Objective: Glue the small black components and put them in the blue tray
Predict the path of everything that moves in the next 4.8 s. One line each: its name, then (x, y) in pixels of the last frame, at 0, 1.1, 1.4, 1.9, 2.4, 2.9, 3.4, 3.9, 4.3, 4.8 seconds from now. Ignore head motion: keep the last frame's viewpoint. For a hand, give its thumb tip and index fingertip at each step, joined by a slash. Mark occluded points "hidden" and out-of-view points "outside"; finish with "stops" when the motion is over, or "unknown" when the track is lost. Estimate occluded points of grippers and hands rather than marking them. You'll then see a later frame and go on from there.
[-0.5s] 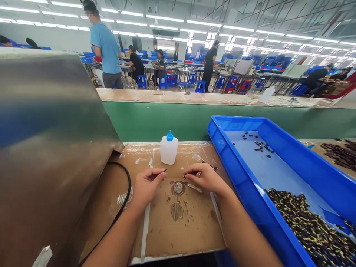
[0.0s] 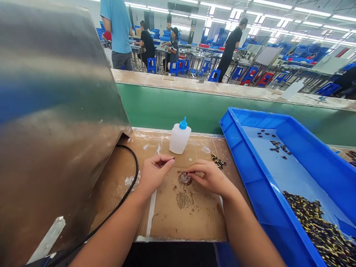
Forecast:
small dark plastic cap: (174, 157) (176, 160) (179, 162) (176, 162) (175, 159) (178, 161) stops
small black and gold component: (184, 174) (186, 164) (189, 162) (182, 165) (184, 162) (185, 162) (184, 162) (182, 164) stops
left hand: (175, 160)/(173, 160) (177, 161)/(173, 161) (180, 163)/(178, 162) (177, 162)/(177, 158) (173, 162)/(174, 157) (176, 167)/(180, 167) (178, 162)/(172, 162) (177, 162)/(173, 163) stops
right hand: (189, 173)/(184, 173) (188, 165)/(186, 162) (191, 163)/(190, 161) (184, 165)/(183, 163) (186, 162)/(185, 161) (188, 161)/(186, 161) (187, 164)/(184, 160) (186, 167)/(181, 163) stops

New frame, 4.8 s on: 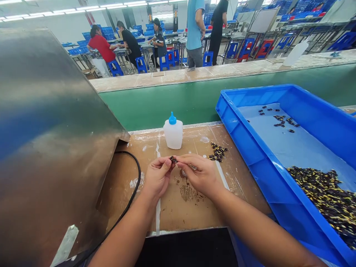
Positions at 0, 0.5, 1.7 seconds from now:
left hand: (172, 161)/(169, 162) (173, 161)/(173, 158) (172, 167)/(176, 160)
right hand: (180, 163)/(174, 162) (180, 163)/(173, 162) (181, 171)/(175, 170)

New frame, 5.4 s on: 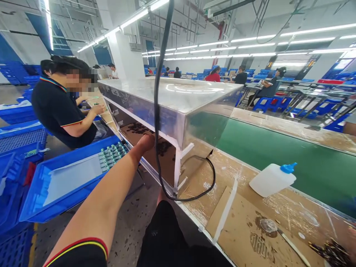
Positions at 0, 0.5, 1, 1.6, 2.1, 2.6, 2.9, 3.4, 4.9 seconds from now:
small dark plastic cap: hidden hidden (220, 210) (277, 199) (264, 184) (269, 188) (275, 193) (274, 193) (278, 199)
small black and gold component: hidden (276, 214) (273, 217) (274, 215) (273, 214) (292, 210) (294, 206) (283, 201) (281, 202)

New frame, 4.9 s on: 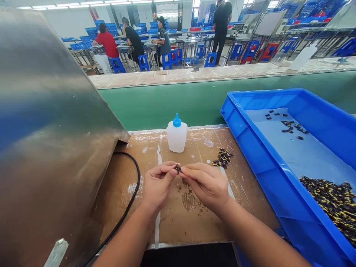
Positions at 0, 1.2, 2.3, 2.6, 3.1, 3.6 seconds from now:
small dark plastic cap: (177, 168) (177, 170) outside hidden hidden hidden
small black and gold component: (180, 170) (180, 172) outside hidden hidden hidden
left hand: (177, 170)/(175, 170) (177, 173)/(183, 170) (181, 169)/(184, 165) (181, 169)/(182, 163) stops
right hand: (185, 174)/(180, 174) (186, 176)/(181, 178) outside (272, 256)/(275, 258) (270, 255)/(274, 256) (269, 255)/(272, 256)

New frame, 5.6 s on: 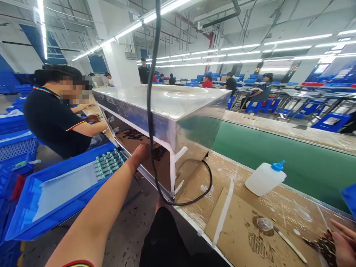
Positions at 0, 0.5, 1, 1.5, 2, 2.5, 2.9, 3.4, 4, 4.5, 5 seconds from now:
small dark plastic cap: hidden hidden (231, 205) (244, 204) (256, 203) (268, 202) (267, 202) (262, 198) (262, 199) (262, 196) (267, 196)
small black and gold component: hidden (309, 209) (273, 215) (270, 214) (272, 214) (289, 210) (280, 206) (272, 207) (274, 210) (274, 213) (275, 206)

